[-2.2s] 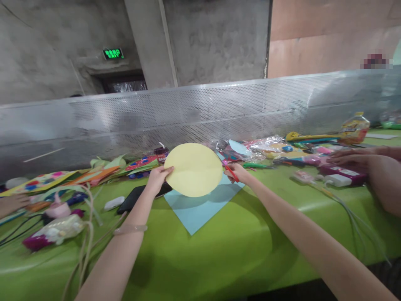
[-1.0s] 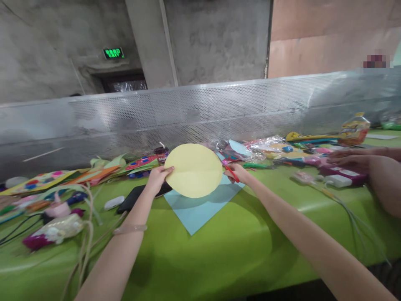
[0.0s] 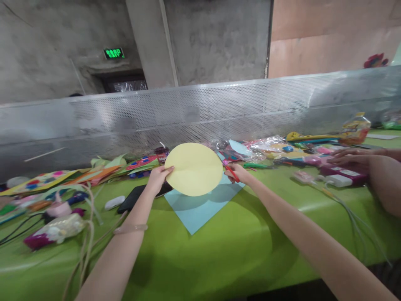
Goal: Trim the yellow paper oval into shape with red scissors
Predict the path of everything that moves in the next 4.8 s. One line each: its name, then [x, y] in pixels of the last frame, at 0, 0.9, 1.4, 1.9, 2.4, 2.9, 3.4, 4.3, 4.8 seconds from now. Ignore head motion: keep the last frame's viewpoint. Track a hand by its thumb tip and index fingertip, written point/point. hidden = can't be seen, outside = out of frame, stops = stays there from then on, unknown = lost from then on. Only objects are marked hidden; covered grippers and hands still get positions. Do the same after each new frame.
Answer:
yellow paper oval: [194, 169] [194, 170] [197, 177] [203, 189] [204, 168] [195, 170] [199, 146] [203, 162] [202, 167]
red scissors: [230, 171] [230, 171] [232, 166] [227, 164] [233, 160] [235, 151] [219, 146] [230, 148] [232, 165]
left hand: [175, 168]/[175, 167] [175, 168]/[175, 166] [178, 171]/[179, 170] [186, 173]/[187, 171] [184, 168]/[184, 169] [173, 160]/[175, 161] [191, 160]/[194, 160] [188, 161]/[188, 163] [185, 164]/[186, 166]
right hand: [226, 173]/[228, 176] [225, 173]/[228, 176] [225, 165]/[227, 171] [220, 167]/[222, 169] [224, 158]/[227, 161] [225, 153]/[228, 153] [214, 144]/[209, 153] [224, 149]/[224, 152] [227, 166]/[230, 167]

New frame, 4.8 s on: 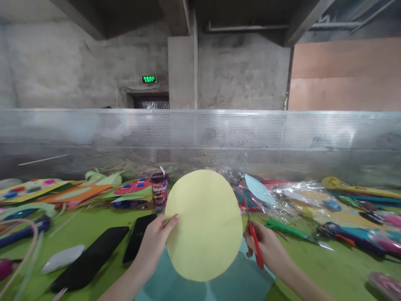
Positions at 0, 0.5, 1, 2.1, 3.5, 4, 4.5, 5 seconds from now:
yellow paper oval: [204, 225] [208, 231] stops

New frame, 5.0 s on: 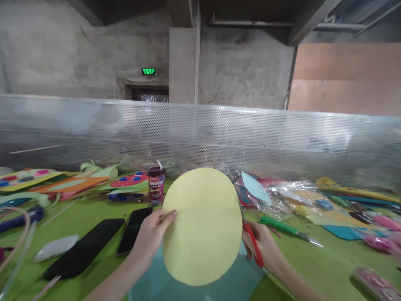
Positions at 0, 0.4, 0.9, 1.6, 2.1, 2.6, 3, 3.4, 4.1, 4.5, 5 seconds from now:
left hand: [176, 211]/[179, 206] [176, 211]/[179, 205] [176, 210]/[179, 207] [176, 211]/[179, 208] [176, 210]/[179, 207] [175, 210]/[177, 206] [175, 210]/[177, 207] [175, 208]/[177, 206] [178, 212]/[179, 207] [177, 215]/[178, 211] [178, 214]/[178, 215]

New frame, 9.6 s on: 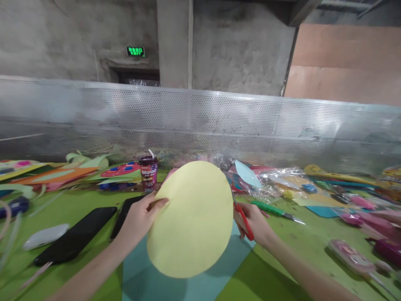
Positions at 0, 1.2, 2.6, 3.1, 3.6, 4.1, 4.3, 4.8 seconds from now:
yellow paper oval: [190, 219] [189, 220] [191, 228] [189, 227] [184, 227] stops
left hand: [167, 199]/[168, 197] [166, 199]/[168, 197] [171, 202]/[173, 203] [171, 202]/[172, 204] [167, 199]/[169, 197] stops
right hand: [233, 213]/[237, 220] [233, 214]/[236, 219] [233, 212]/[237, 217] [234, 213]/[235, 219] [232, 215]/[236, 222] [228, 215]/[230, 221] stops

